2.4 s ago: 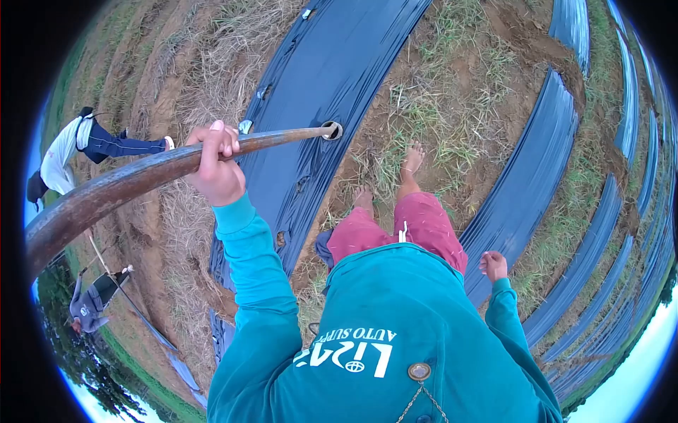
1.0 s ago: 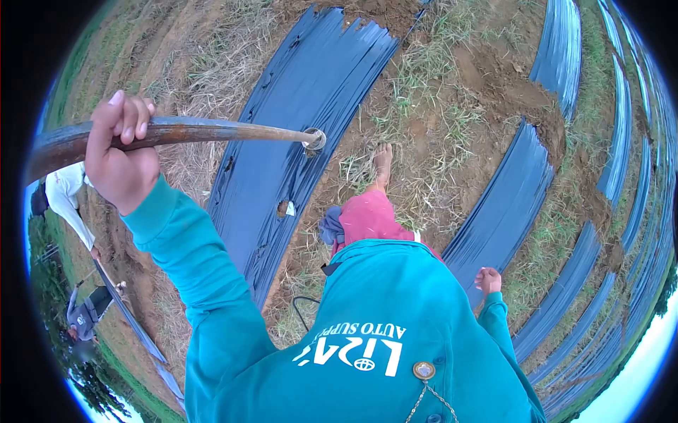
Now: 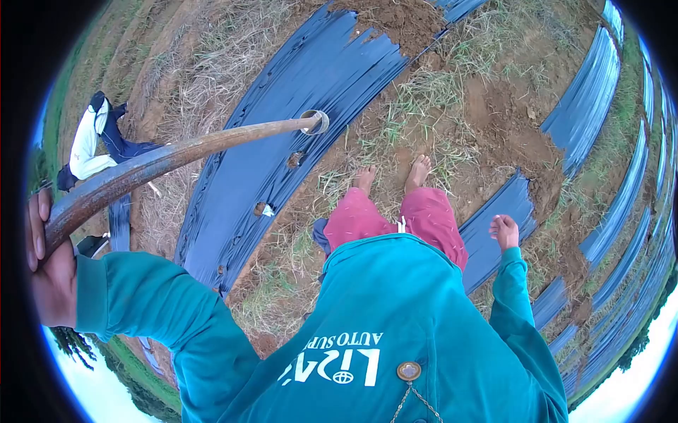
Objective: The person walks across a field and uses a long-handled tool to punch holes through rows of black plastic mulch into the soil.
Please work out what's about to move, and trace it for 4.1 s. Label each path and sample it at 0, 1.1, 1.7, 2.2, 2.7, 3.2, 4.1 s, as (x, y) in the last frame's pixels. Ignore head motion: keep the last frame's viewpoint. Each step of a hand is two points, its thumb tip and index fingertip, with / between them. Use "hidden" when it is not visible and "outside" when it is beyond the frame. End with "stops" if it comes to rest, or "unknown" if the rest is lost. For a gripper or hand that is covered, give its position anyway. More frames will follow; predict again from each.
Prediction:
long wooden-handled hole punch with metal ring tip: (175, 154) outside hidden (375, 9) (347, 346) (413, 385) (459, 336)
right hand: (498, 217)/(495, 219) (480, 243)/(477, 246) (540, 190)/(536, 193) (542, 140)/(540, 143) (551, 145)/(550, 149) (555, 173)/(555, 177) (575, 120)/(574, 121)

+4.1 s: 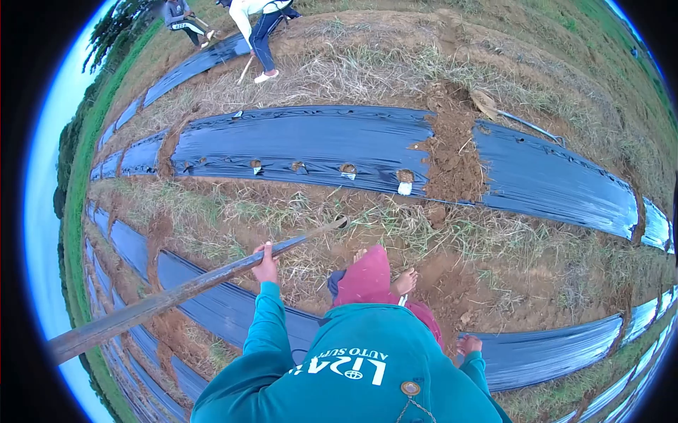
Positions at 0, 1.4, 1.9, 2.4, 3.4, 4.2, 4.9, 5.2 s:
long wooden-handled hole punch with metal ring tip: (207, 281) (204, 307) (198, 253) (311, 127) (601, 125) (625, 142) (636, 151) (628, 158)
left hand: (267, 245)/(268, 246) (255, 266)/(257, 263) (270, 229)/(269, 229) (369, 159)/(362, 173) (625, 73)/(623, 75) (630, 126)/(626, 129) (654, 122)/(654, 125) (631, 147)/(630, 149)
right hand: (466, 336)/(464, 335) (486, 293)/(483, 295) (488, 315)/(484, 315) (479, 361)/(474, 361) (573, 300)/(569, 301) (570, 311)/(566, 312) (585, 293)/(581, 294) (581, 298)/(578, 299)

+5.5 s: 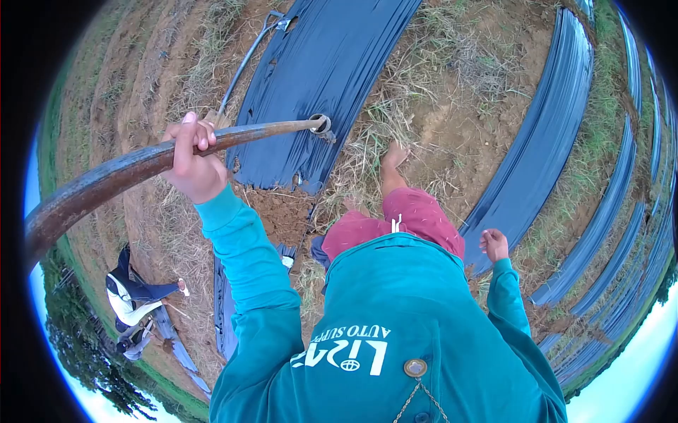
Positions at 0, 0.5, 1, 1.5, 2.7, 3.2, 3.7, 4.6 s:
long wooden-handled hole punch with metal ring tip: (164, 157) (211, 66) outside hidden hidden hidden hidden hidden
right hand: (485, 235)/(482, 238) (505, 183)/(503, 186) (508, 164)/(506, 169) (541, 133)/(538, 136) (542, 106)/(540, 110) (560, 61)/(558, 64) (565, 40)/(564, 43) (570, 36)/(568, 38)

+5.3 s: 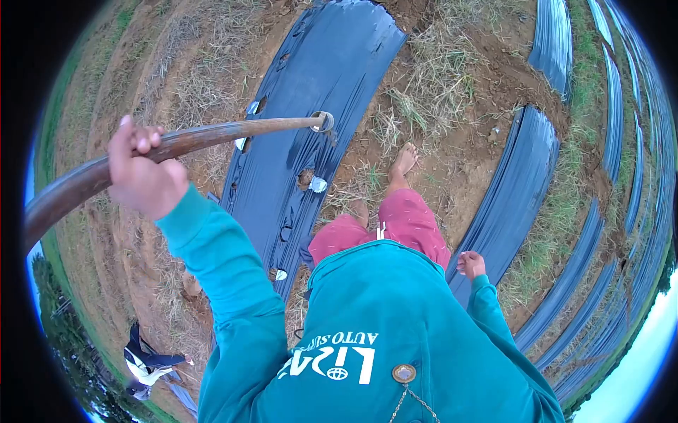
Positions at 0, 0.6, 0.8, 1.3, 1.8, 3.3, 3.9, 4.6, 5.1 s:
long wooden-handled hole punch with metal ring tip: (180, 143) outside outside outside outside hidden outside hidden hidden
right hand: (463, 254)/(460, 256) (496, 195)/(494, 198) (505, 174)/(502, 178) (534, 176)/(531, 179) (530, 174)/(527, 177) (558, 43)/(557, 44) outside outside outside

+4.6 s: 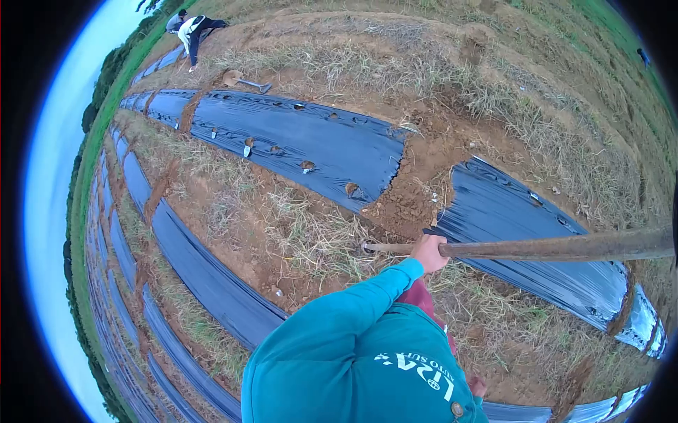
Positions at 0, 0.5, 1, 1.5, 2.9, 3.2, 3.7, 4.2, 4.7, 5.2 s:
long wooden-handled hole punch with metal ring tip: (509, 251) (577, 182) (565, 330) hidden (584, 324) (596, 315) (588, 261) (538, 205) (608, 264) (620, 268)
left hand: (448, 254)/(443, 251) (531, 227)/(524, 224) (585, 298)/(574, 318) unknown
right hand: (479, 374)/(475, 375) (529, 339)/(526, 338) (547, 330)/(545, 328) (551, 302)/(550, 303) (563, 321)/(561, 325) (530, 373)/(528, 372) (535, 362)/(534, 360) (520, 391)/(518, 389) (502, 394)/(500, 394) (507, 394)/(503, 393)

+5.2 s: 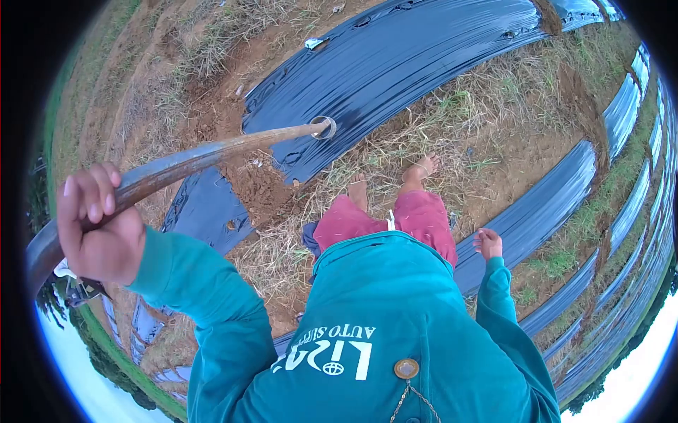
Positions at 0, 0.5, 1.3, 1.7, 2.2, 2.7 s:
long wooden-handled hole punch with metal ring tip: (180, 165) (259, 111) outside outside (585, 16) outside
left hand: (70, 185)/(82, 220) (223, 83)/(218, 112) outside outside unknown
right hand: (481, 231)/(478, 231) (488, 246)/(485, 244) (491, 247)/(488, 246) (504, 265)/(500, 264) (535, 222)/(531, 221) (537, 222)/(533, 223)

